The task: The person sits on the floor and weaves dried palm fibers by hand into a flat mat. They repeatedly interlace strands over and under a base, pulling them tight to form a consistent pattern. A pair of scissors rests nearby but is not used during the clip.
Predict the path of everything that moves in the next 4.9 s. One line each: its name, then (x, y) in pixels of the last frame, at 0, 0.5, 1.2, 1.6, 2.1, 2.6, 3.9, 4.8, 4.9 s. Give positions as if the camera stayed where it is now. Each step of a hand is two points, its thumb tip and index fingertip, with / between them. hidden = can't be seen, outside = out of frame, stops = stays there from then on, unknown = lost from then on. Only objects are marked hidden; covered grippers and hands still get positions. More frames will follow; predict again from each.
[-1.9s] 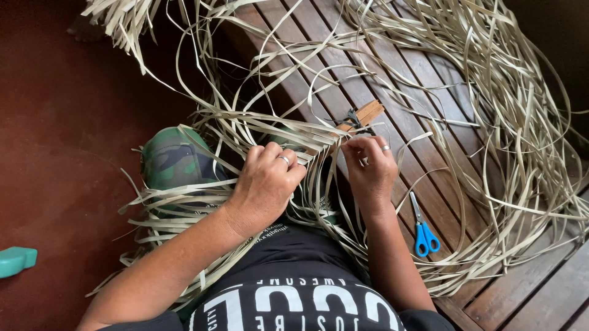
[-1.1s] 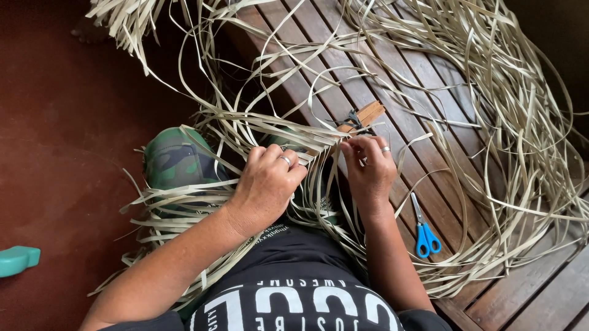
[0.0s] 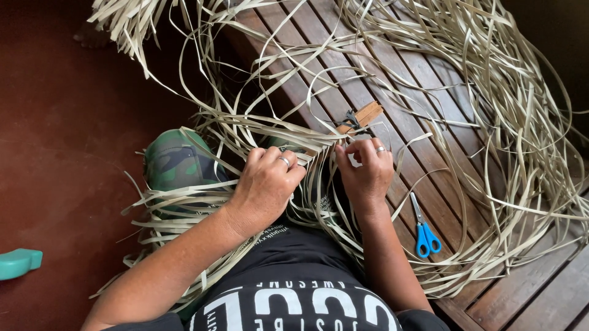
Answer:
left hand: (290, 176)/(292, 178) (291, 177)/(292, 179) (291, 176)/(293, 179) (290, 176)/(292, 179) (290, 177)/(292, 180) (292, 178)/(294, 181) (306, 160)/(307, 160) (295, 153)/(303, 156) (291, 151)/(299, 157)
right hand: (337, 147)/(350, 153) (339, 147)/(349, 152) (337, 152)/(343, 155) (330, 149)/(338, 151) (316, 156)/(330, 154) (309, 164)/(321, 164) (349, 177)/(349, 174) (461, 277)/(459, 262) (540, 313)/(541, 287)

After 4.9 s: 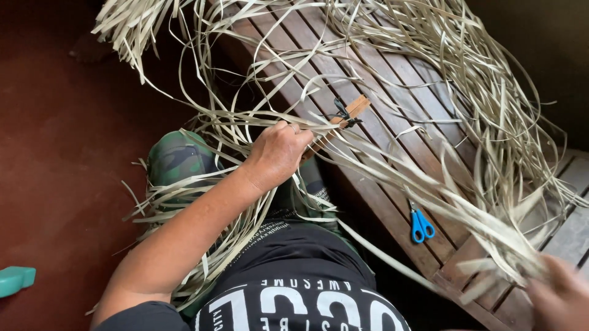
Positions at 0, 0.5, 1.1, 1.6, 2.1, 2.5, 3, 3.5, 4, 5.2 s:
left hand: (291, 143)/(298, 148) (308, 144)/(305, 150) (298, 115)/(327, 117) (296, 114)/(306, 125) outside (308, 155)/(319, 152) (301, 149)/(311, 137) (304, 153)/(307, 135) stops
right hand: (530, 280)/(529, 257) (508, 285)/(559, 237) (441, 278)/(456, 220) (318, 136)/(315, 129) (321, 141)/(320, 124) (332, 168)/(328, 160) (351, 162)/(350, 148) (342, 159)/(337, 151) (332, 160)/(324, 153) (332, 192)/(335, 177)

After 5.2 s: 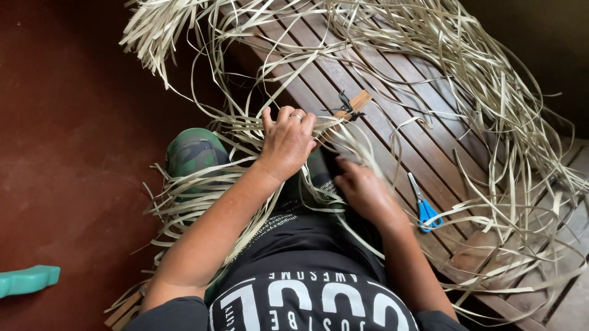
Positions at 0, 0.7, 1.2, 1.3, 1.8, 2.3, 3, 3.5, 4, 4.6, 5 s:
palm fiber weaving on a wooden stick: (272, 169) (271, 170) (279, 167) (280, 168) (279, 170) (282, 171) (285, 165) (282, 158) (284, 156) (289, 148) (283, 155)
left hand: (312, 144)/(309, 127) (317, 197)/(318, 195) (364, 256)/(374, 208) (358, 244)/(360, 203) (336, 260)/(372, 235) (323, 245)/(360, 222) (315, 196)/(335, 184) (344, 124)/(339, 118) (334, 111)/(333, 117) (319, 131)/(316, 133) (316, 128)/(316, 134)
right hand: (335, 179)/(338, 166) (332, 233)/(331, 220) (371, 235)/(358, 220) (353, 236)/(354, 223) (346, 233)/(346, 244) (334, 250)/(342, 246) (330, 185)/(324, 173) (383, 139)/(388, 124) (370, 125)/(370, 114) (335, 147)/(327, 143) (322, 153)/(323, 147)

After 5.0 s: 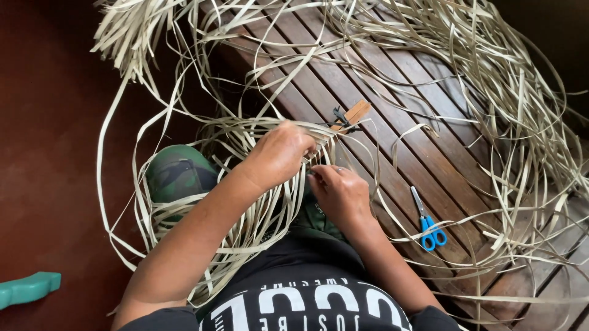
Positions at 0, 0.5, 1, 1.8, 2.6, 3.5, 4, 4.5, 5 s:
left hand: (306, 150)/(307, 155) (312, 150)/(308, 155) (304, 159)/(306, 163) (293, 159)/(307, 166) (307, 164)/(306, 166) (311, 158)/(304, 158) (307, 162)/(290, 154) (299, 158)/(303, 163) (317, 162)/(317, 147)
right hand: (313, 177)/(314, 170) (310, 172)/(307, 175) (329, 196)/(338, 179) (366, 254)/(361, 233) (316, 175)/(313, 177) (352, 192)/(340, 194) (315, 155)/(310, 150) (309, 148)/(317, 155) (306, 165)/(308, 159)

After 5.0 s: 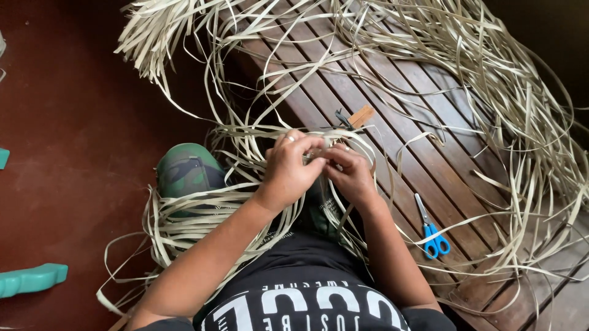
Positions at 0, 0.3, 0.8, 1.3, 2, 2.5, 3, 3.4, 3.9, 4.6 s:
left hand: (323, 161)/(323, 147) (348, 181)/(345, 170) (281, 213)/(286, 215) (290, 181)/(288, 188) (289, 204)/(258, 192) (314, 151)/(311, 153) (311, 152)/(309, 160) (313, 151)/(308, 161) (317, 158)/(310, 169) (318, 156)/(315, 157)
right hand: (312, 165)/(314, 159) (330, 162)/(330, 163) (311, 158)/(309, 151) (312, 151)/(314, 147) (312, 156)/(315, 144) (402, 146)/(403, 133) (332, 146)/(333, 142) (344, 148)/(342, 146) (322, 193)/(320, 187) (320, 176)/(319, 175)

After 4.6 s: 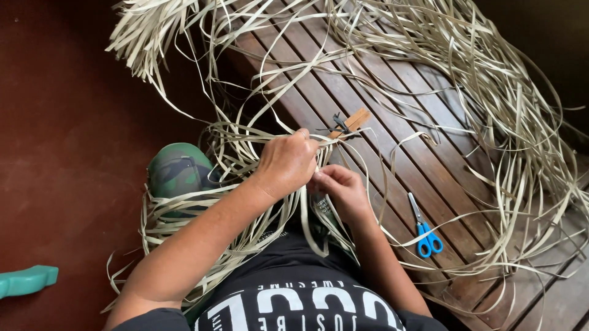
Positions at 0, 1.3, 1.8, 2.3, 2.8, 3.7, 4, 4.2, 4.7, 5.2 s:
left hand: (312, 155)/(309, 157) (318, 158)/(315, 158) (313, 163)/(309, 127) (304, 158)/(308, 150) (311, 155)/(312, 157) (352, 194)/(348, 183) (253, 197)/(253, 194) (238, 174)/(250, 181) (316, 153)/(319, 152) (306, 147)/(302, 150)
right hand: (313, 175)/(313, 175) (340, 177)/(340, 170) (328, 155)/(324, 150) (315, 150)/(314, 153) (328, 160)/(326, 162) (356, 159)/(327, 156) (315, 158)/(315, 151) (324, 154)/(329, 146) (333, 161)/(331, 157) (324, 172)/(322, 166)

